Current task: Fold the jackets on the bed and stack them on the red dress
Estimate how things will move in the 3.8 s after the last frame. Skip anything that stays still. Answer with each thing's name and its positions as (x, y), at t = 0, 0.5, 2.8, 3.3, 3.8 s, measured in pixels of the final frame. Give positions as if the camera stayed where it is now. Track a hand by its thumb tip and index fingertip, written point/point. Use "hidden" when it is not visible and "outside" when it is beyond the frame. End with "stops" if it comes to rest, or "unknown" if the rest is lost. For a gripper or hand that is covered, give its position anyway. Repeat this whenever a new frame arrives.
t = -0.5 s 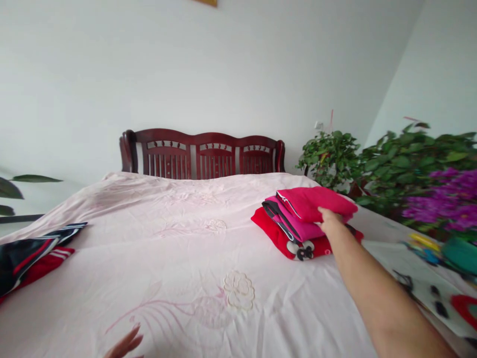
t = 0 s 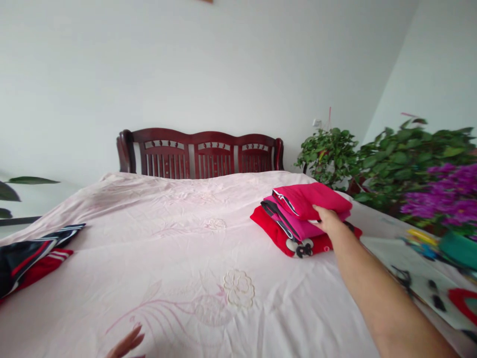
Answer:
folded red jacket: (314, 204) (314, 209) (312, 216) stops
red, white and navy track jacket: (26, 261) (26, 261) (31, 335) outside (160, 329)

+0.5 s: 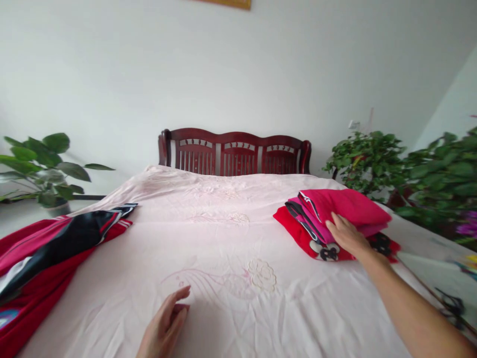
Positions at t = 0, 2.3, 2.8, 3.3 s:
red, white and navy track jacket: (48, 247) (92, 286) (167, 318) (190, 299)
left hand: (188, 307)/(188, 292) (115, 255)/(147, 244) (107, 289)/(113, 271) (130, 264)/(130, 252)
right hand: (330, 219)/(333, 211) (262, 271)/(259, 263) (257, 279)/(257, 261) (279, 251)/(272, 242)

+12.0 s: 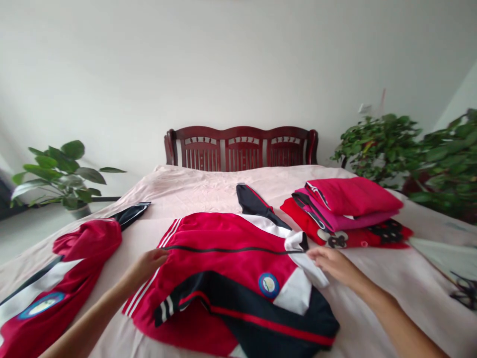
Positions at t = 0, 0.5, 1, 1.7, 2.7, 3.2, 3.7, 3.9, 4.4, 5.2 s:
red, white and navy track jacket: (227, 273) (225, 266) (225, 260) (229, 262) (223, 267) (224, 274) (227, 278) (224, 279) (228, 279) (230, 279)
right hand: (315, 259)/(304, 257) (278, 218)/(282, 221) (268, 210)/(269, 209) (256, 244)/(254, 232) (223, 240)/(223, 238) (266, 318)/(245, 317) (310, 304)/(298, 304) (312, 310)/(299, 309) (310, 288)/(300, 287) (322, 287)/(328, 301)

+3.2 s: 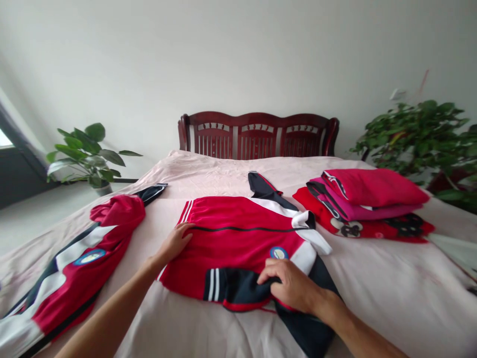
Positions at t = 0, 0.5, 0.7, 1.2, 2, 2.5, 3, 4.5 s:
red, white and navy track jacket: (238, 249) (242, 252) (239, 252) (242, 252) (244, 253) (242, 253) (243, 253) (244, 228)
left hand: (190, 233)/(194, 224) (170, 259)/(166, 249) (164, 260)/(163, 247) (213, 283)/(223, 265) (209, 294)/(215, 290) (196, 270)/(192, 279) (184, 290)/(193, 262) (184, 220)/(186, 221)
right hand: (278, 286)/(258, 284) (319, 281)/(307, 280) (321, 286)/(308, 284) (321, 267)/(310, 266) (332, 268)/(337, 281) (319, 273)/(311, 265) (319, 273)/(311, 266) unknown

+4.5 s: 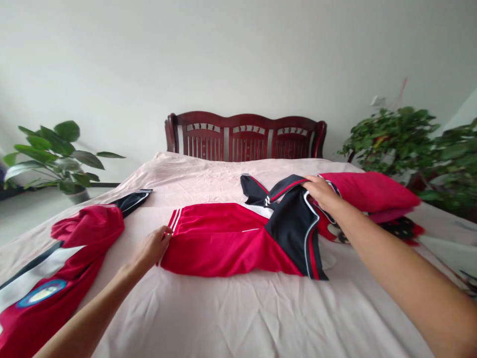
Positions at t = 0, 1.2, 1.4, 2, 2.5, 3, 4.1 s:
red, white and navy track jacket: (238, 239) (244, 246) (244, 246) (246, 247) (241, 245) (242, 245) (237, 242)
left hand: (170, 233)/(172, 234) (180, 245)/(175, 241) (175, 248)/(170, 243) (173, 255)/(164, 239) (152, 243)/(144, 250) (160, 242)/(153, 247) (168, 242)/(161, 238)

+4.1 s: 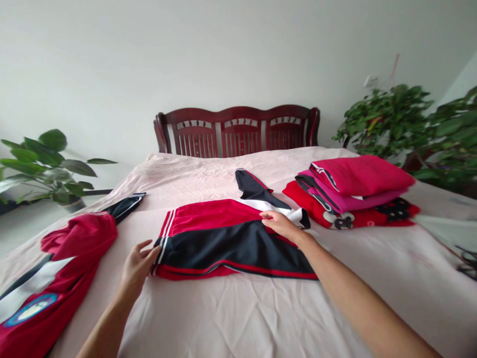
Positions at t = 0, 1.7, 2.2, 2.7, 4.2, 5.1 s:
right hand: (263, 221)/(258, 217) (295, 233)/(292, 233) (292, 243)/(303, 252) (301, 230)/(298, 241) (279, 248)/(275, 236) (284, 246)/(277, 237)

